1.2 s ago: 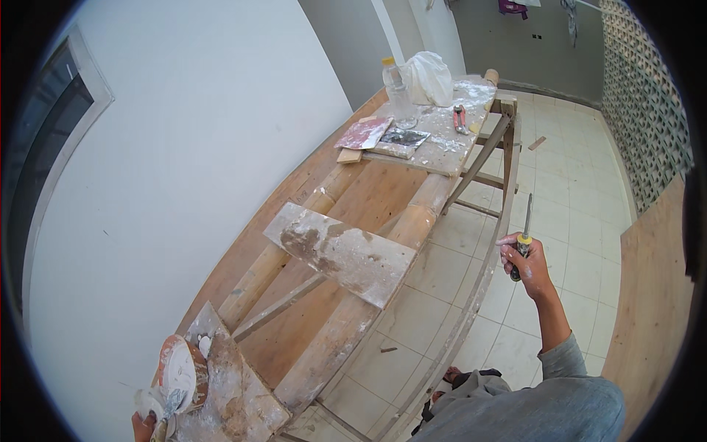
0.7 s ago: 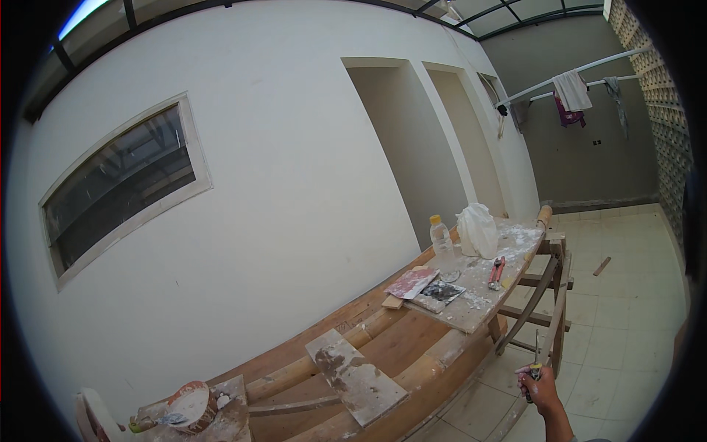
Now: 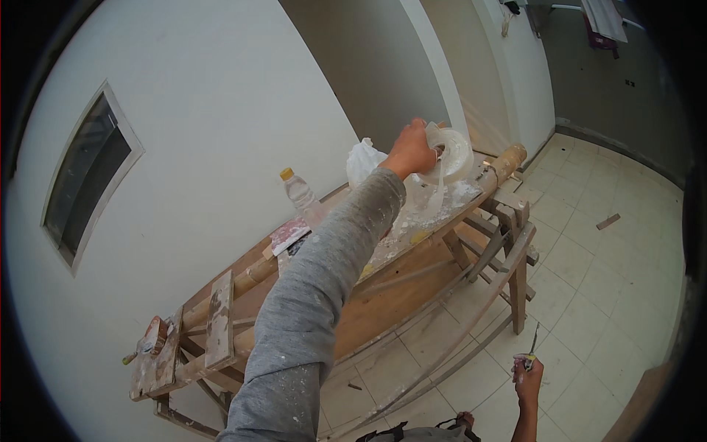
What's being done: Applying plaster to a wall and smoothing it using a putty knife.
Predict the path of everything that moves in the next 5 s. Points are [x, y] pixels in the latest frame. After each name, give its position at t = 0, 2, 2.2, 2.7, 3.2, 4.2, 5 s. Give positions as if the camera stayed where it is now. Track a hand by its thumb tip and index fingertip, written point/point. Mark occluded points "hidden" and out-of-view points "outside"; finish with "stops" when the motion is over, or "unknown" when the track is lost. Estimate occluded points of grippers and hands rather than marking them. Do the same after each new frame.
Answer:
yellow and black screwdriver: [529, 360] outside outside [221, 429] [222, 431] [203, 427] [202, 423]
wooden and bamboo scaffold: [265, 293] [265, 293] [265, 293] [265, 293] [278, 353] [229, 352] [220, 339]
left hand: [437, 151]/[422, 126] outside outside [178, 432]/[183, 428] [143, 363]/[156, 367] [141, 358]/[149, 350] [142, 355]/[155, 352]
right hand: [518, 361]/[515, 359] outside outside [215, 425]/[218, 413] [219, 425]/[224, 419] [194, 419]/[210, 417] [194, 418]/[203, 410]

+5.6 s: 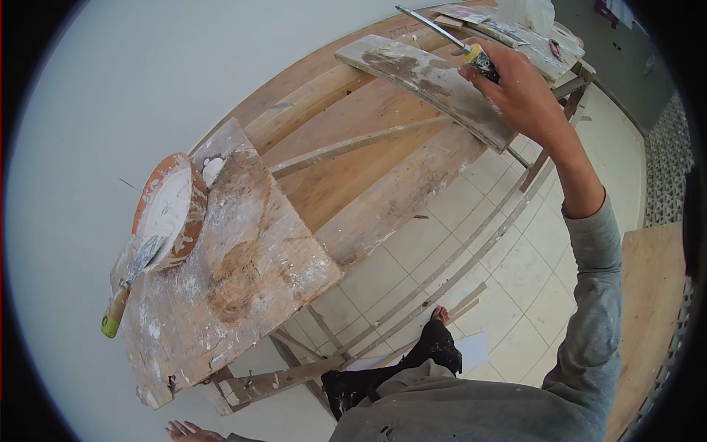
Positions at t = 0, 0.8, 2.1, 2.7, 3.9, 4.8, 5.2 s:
yellow and black screwdriver: [468, 51] [468, 56] [240, 143] [269, 140] outside [167, 121] outside
orange plaster bowl with putty knife: [169, 212] [169, 212] [189, 219] [216, 207] [338, 31] [356, 39] [356, 39]
left hand: [168, 430]/[162, 425] [143, 376]/[138, 375] [175, 383]/[164, 384] [166, 387]/[158, 392] [170, 390]/[160, 393] [204, 413]/[202, 403] [92, 391]/[111, 387]
right hand: [465, 75]/[468, 64] [465, 69]/[463, 64] [224, 165]/[246, 165] [260, 151]/[265, 159] [330, 4]/[328, 6] [171, 109]/[174, 113] outside

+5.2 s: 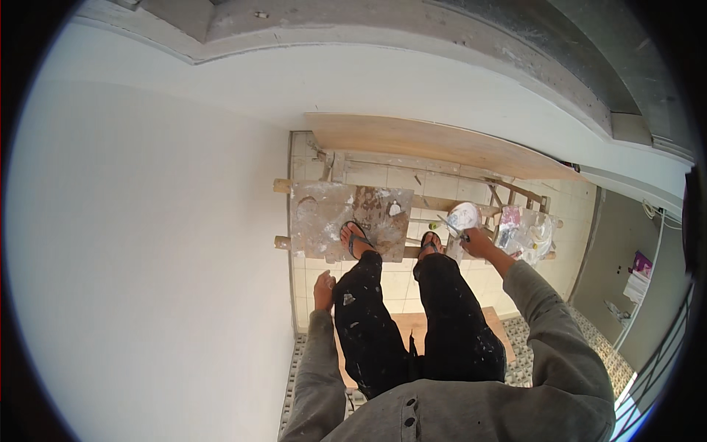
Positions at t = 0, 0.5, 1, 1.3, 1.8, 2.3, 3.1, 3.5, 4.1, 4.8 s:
yellow and black screwdriver: [458, 233] [406, 211] [210, 140] hidden hidden hidden hidden hidden hidden hidden
left hand: [331, 278]/[331, 272] [218, 273]/[215, 265] unknown
right hand: [461, 243]/[463, 239] [416, 200]/[411, 193] [219, 178]/[215, 145] unknown

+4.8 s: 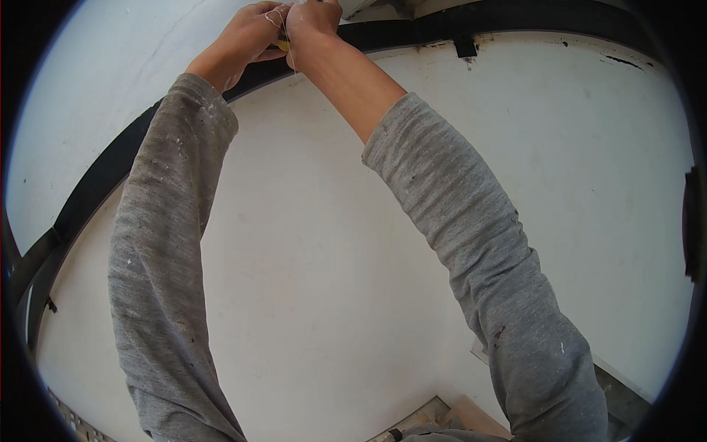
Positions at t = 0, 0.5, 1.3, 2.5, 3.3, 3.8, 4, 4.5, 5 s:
yellow and black screwdriver: [283, 42] [281, 42] [257, 29] [265, 1] outside outside outside outside outside
left hand: [284, 5]/[289, 11] [282, 5]/[289, 11] [251, 16]/[275, 22] [285, 2]/[258, 15] outside/[284, 19] outside/[277, 34] [316, 4]/[267, 37] outside/[287, 24] outside
right hand: outside outside outside outside [329, 27]/[334, 38] [320, 29]/[333, 50] [320, 29]/[333, 50] [327, 22]/[336, 39] outside/[293, 2]

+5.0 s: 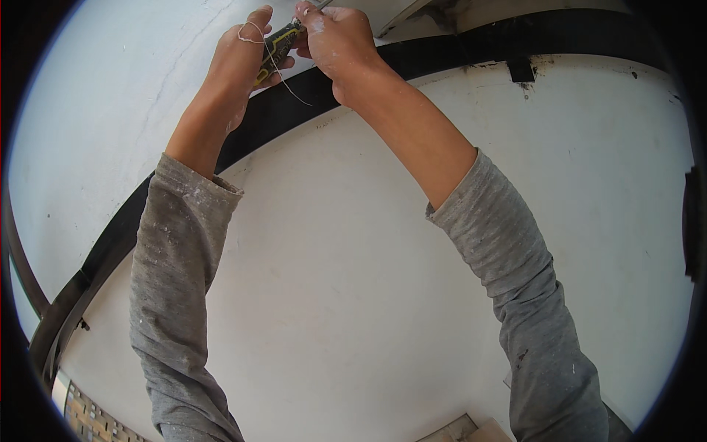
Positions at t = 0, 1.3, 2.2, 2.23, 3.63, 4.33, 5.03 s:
yellow and black screwdriver: [289, 35] [285, 33] outside outside [275, 8] stops
left hand: [266, 10]/[273, 27] [291, 45]/[269, 51] [285, 1]/[253, 27] [285, 2]/[252, 28] [290, 11]/[254, 19] [284, 2]/[256, 22] [296, 11]/[262, 30]
right hand: [304, 9]/[300, 36] [297, 14]/[312, 60] [299, 53]/[331, 72] [301, 54]/[332, 73] [306, 60]/[334, 78] stops

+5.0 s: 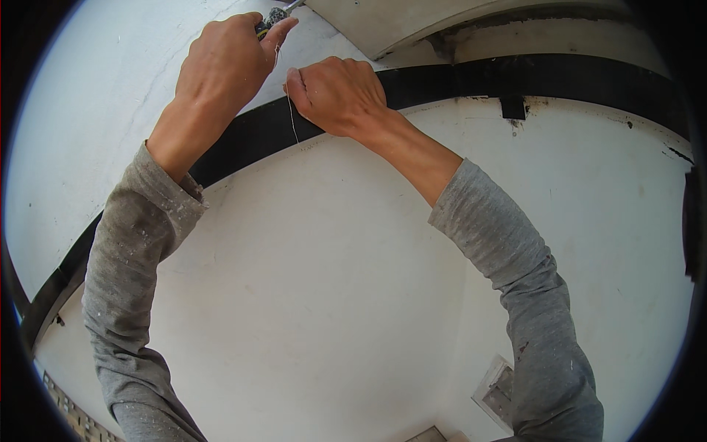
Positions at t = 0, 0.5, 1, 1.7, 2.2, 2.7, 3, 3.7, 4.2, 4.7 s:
yellow and black screwdriver: [276, 18] [269, 16] [277, 16] [287, 15] [283, 28] [278, 42] [276, 50] [392, 74] [352, 28] hidden
left hand: [292, 24]/[254, 40] [282, 23]/[248, 40] [292, 14]/[265, 42] [304, 12]/[268, 49] [301, 13]/[270, 51] [293, 26]/[270, 35] [282, 56]/[281, 75] [295, 109]/[289, 88] [322, 107]/[305, 94] [318, 114]/[306, 90]
right hand: [295, 79]/[321, 103] [301, 78]/[322, 101] [296, 81]/[319, 103] [298, 78]/[324, 103] [304, 74]/[327, 97] [315, 74]/[336, 96] [322, 70]/[338, 82] [389, 98]/[417, 80] [356, 27]/[377, 15] [356, 31]/[370, 22]

